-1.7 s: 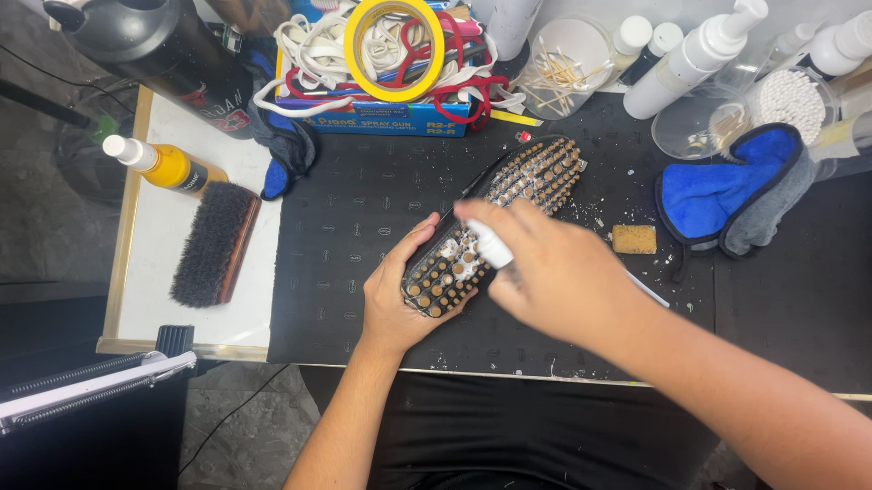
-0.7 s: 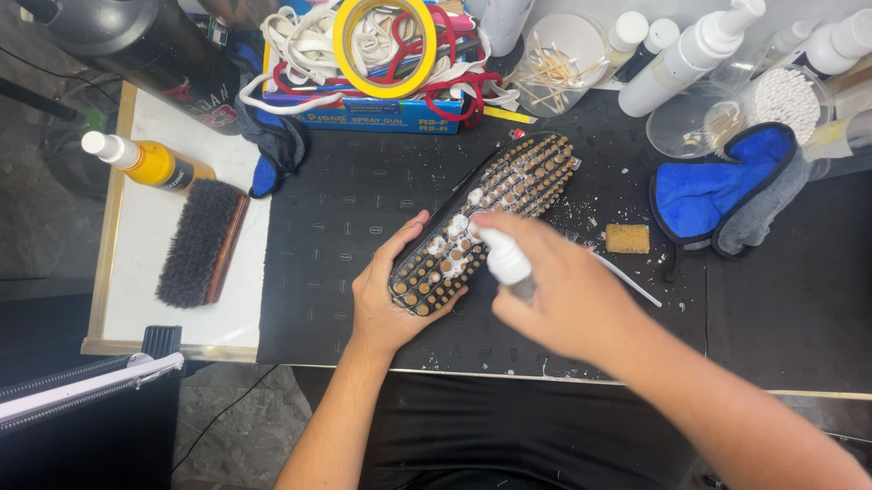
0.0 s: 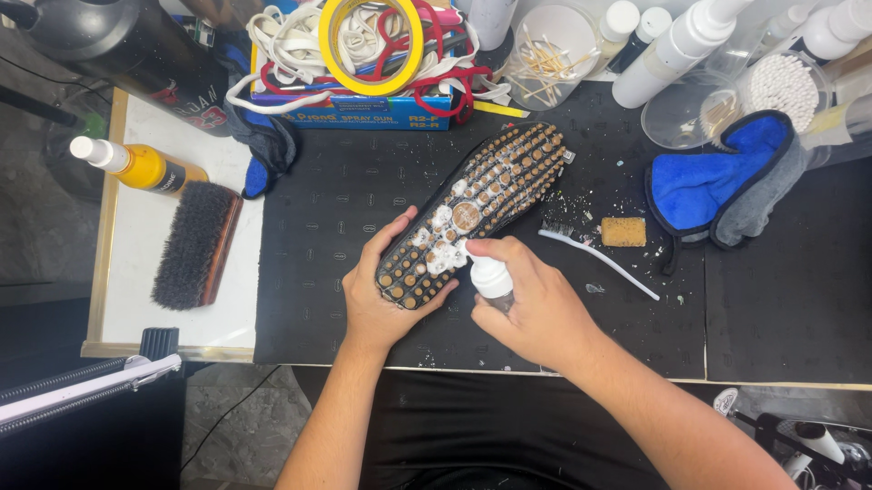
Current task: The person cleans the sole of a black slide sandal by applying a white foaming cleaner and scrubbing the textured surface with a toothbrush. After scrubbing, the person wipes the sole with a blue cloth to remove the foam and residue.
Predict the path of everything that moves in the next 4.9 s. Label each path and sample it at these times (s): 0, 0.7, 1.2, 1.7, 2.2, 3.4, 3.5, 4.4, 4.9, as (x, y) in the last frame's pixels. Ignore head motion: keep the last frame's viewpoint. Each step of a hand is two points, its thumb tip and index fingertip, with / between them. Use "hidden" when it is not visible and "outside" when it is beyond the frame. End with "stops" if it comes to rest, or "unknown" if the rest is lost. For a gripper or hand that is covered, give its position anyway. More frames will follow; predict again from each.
clear foam pump bottle: (496, 287) (498, 285) (550, 229) (585, 203) (580, 218) (523, 215) (518, 214) (580, 161) (457, 302)
right hand: (480, 303)/(478, 243) (483, 301)/(482, 240) (531, 238)/(548, 177) (560, 215)/(580, 150) (557, 229)/(581, 162) (510, 240)/(497, 167) (510, 242)/(501, 175) (560, 185)/(564, 116) (451, 321)/(423, 255)

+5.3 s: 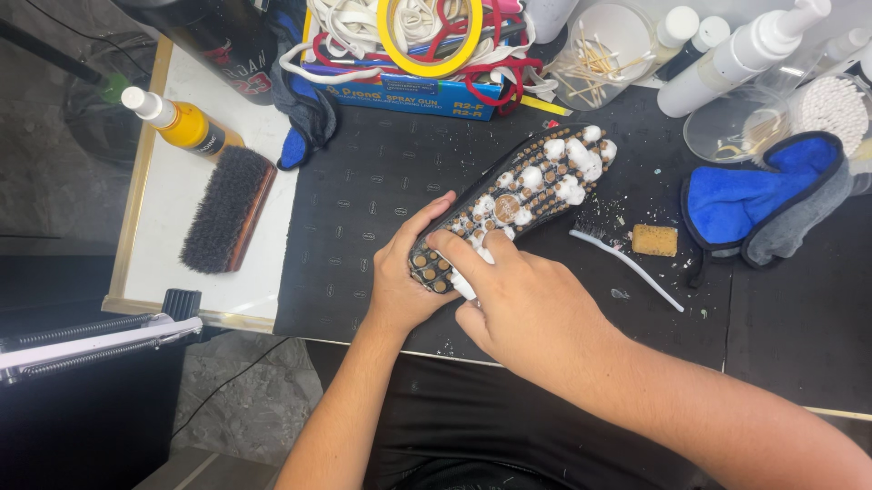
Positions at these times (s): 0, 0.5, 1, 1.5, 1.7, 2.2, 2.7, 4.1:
black shoe with studded sole: (508, 207) (509, 204) (507, 202) (508, 202) (505, 199) (496, 194) (484, 203) (475, 204)
clear foam pump bottle: (470, 289) (489, 301) (530, 280) (557, 246) (534, 234) (705, 138) stops
pale blue toothbrush: (628, 260) (628, 260) (628, 260) (628, 260) (628, 260) (628, 260) (638, 263) (581, 241)
left hand: (482, 271)/(446, 200) (481, 269)/(445, 199) (486, 273)/(443, 197) (487, 271)/(447, 197) (485, 268)/(447, 194) (473, 262)/(434, 189) (452, 271)/(420, 193) (449, 266)/(410, 197)
right hand: (468, 307)/(438, 240) (479, 326)/(457, 263) (514, 291)/(520, 228) (536, 253)/(551, 181) (527, 254)/(523, 186) (679, 150)/(798, 90) (650, 283)/(660, 272) (597, 245)/(597, 235)

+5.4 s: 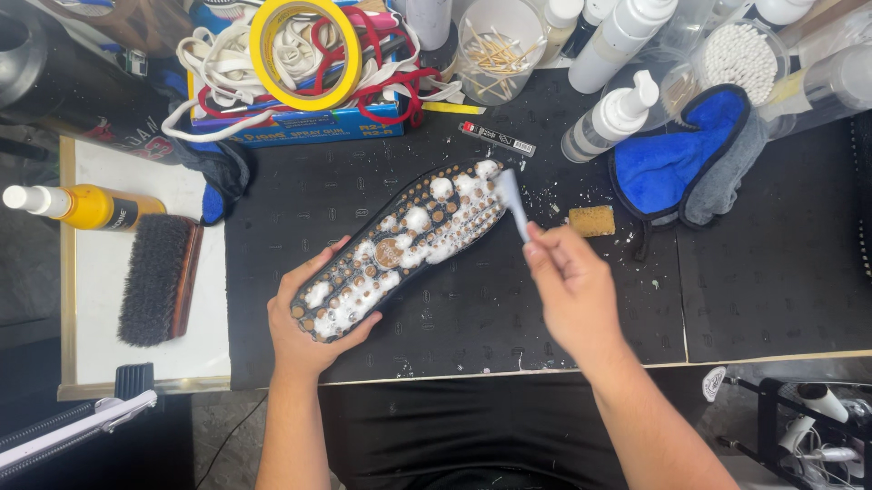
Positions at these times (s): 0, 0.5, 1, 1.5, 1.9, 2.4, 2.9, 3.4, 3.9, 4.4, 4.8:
black shoe with studded sole: (395, 246) (394, 249) (403, 253) (403, 253) (406, 254) (416, 262) (418, 264) (414, 264) (409, 265) (408, 255) (410, 244)
pale blue toothbrush: (526, 233) (527, 239) (523, 218) (521, 229) (537, 212) (539, 213) (520, 210) (497, 230) (494, 222) (463, 252) (458, 247)
left hand: (383, 314)/(333, 252) (384, 315)/(332, 254) (392, 317)/(337, 260) (391, 316)/(337, 259) (393, 317)/(340, 262) (404, 337)/(354, 279) (401, 322)/(355, 283) (397, 316)/(354, 281) (397, 329)/(347, 279) (396, 328)/(349, 266) (396, 311)/(346, 257)
right hand: (532, 248)/(529, 251) (532, 249)/(528, 246) (524, 248)/(529, 222) (520, 258)/(522, 232) (538, 230)/(539, 215) (539, 222)/(538, 200) (522, 226)/(519, 204) (503, 245)/(501, 224) (493, 245)/(490, 227) (467, 271)/(461, 247) (466, 263)/(462, 242)

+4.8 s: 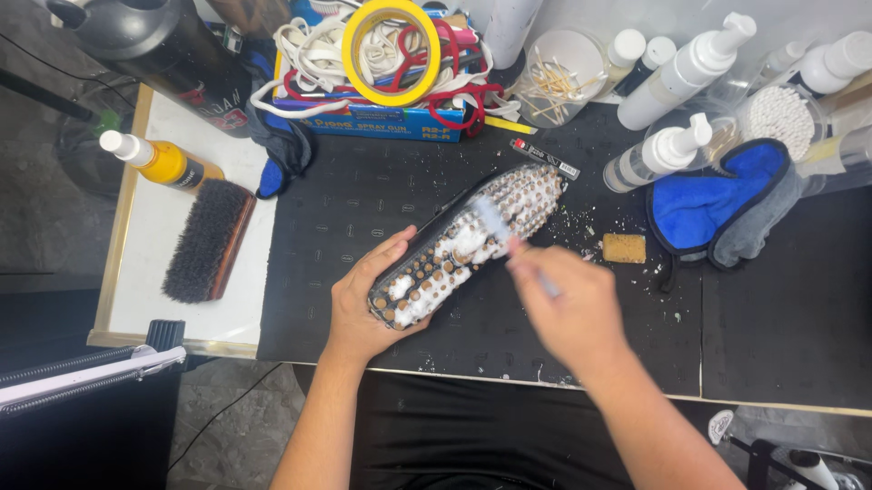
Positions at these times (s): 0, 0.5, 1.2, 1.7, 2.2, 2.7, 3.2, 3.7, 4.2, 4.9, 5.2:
pale blue toothbrush: (516, 248) (508, 282) (580, 221) (597, 208) (490, 271) (450, 312) (507, 268) (456, 308) (431, 324) (481, 283) (476, 290)
left hand: (440, 305)/(405, 246) (438, 304)/(401, 241) (438, 298)/(396, 234) (442, 300)/(400, 238) (439, 298)/(395, 237) (436, 299)/(390, 234) (438, 298)/(390, 235) (440, 298)/(390, 233) (441, 301)/(399, 232) (437, 297)/(410, 240) (437, 300)/(413, 243)
right hand: (517, 266)/(514, 246) (520, 288)/(516, 272) (585, 228)/(584, 212) (595, 213)/(596, 196) (499, 290)/(492, 269) (465, 338)/(451, 310) (510, 291)/(505, 272) (462, 338)/(452, 309) (444, 339)/(427, 309) (480, 313)/(474, 293) (483, 320)/(474, 300)

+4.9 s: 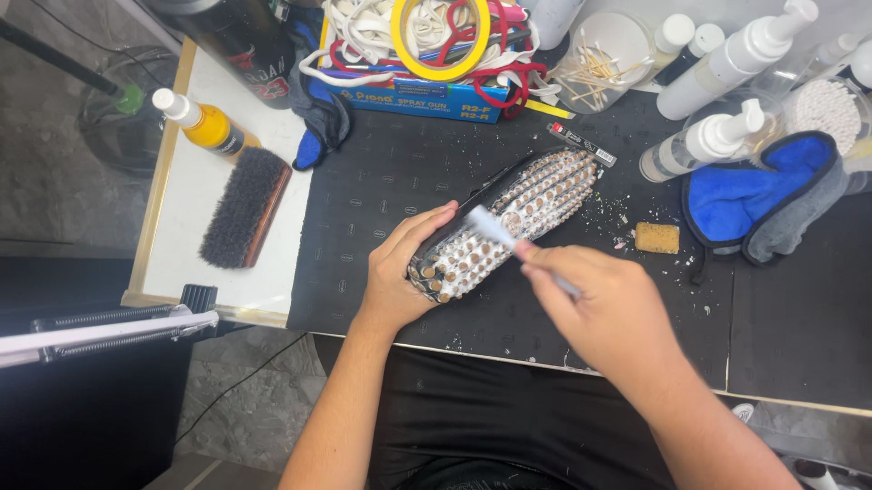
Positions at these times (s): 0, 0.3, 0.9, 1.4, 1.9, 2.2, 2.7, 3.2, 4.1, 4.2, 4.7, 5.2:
black shoe with studded sole: (501, 222) (503, 224) (506, 222) (503, 223) (500, 217) (498, 215) (498, 217) (495, 213) (478, 218) (490, 209) (494, 202) (485, 206)
pale blue toothbrush: (525, 253) (518, 261) (471, 303) (529, 257) (502, 277) (497, 278) (480, 281) (481, 251) (485, 213) (468, 246) (505, 241) (489, 232)
right hand: (522, 284)/(516, 263) (524, 290)/(515, 271) (499, 333)/(481, 305) (541, 276)/(536, 255) (499, 306)/(489, 284) (492, 306)/(480, 288) (495, 303)/(479, 279) (513, 263)/(478, 250) (448, 250)/(458, 237) (447, 270)/(457, 256) (475, 271)/(485, 260) (460, 262)/(468, 247)

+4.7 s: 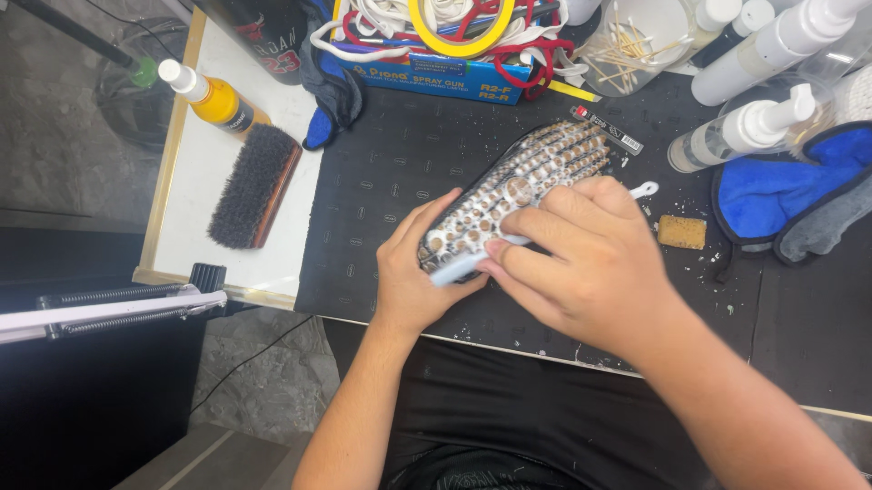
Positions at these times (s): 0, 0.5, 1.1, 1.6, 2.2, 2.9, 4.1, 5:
black shoe with studded sole: (512, 195) (503, 199) (513, 198) (509, 200) (507, 214) (502, 217) (504, 223) (509, 224)
pale blue toothbrush: (525, 237) (508, 227) (539, 242) (533, 205) (527, 230) (575, 186) (568, 187) (662, 180)
left hand: (489, 274)/(457, 192) (488, 272)/(457, 192) (489, 268)/(457, 189) (492, 268)/(461, 191) (479, 272)/(457, 197) (470, 272)/(454, 196) (465, 263)/(453, 198) (465, 257)/(456, 199)
right hand: (492, 268)/(503, 257) (476, 258)/(485, 243) (496, 267)/(510, 257) (495, 229)/(519, 219) (499, 258)/(522, 247) (520, 206)/(551, 203) (531, 206)/(557, 205) (617, 168)/(630, 175)

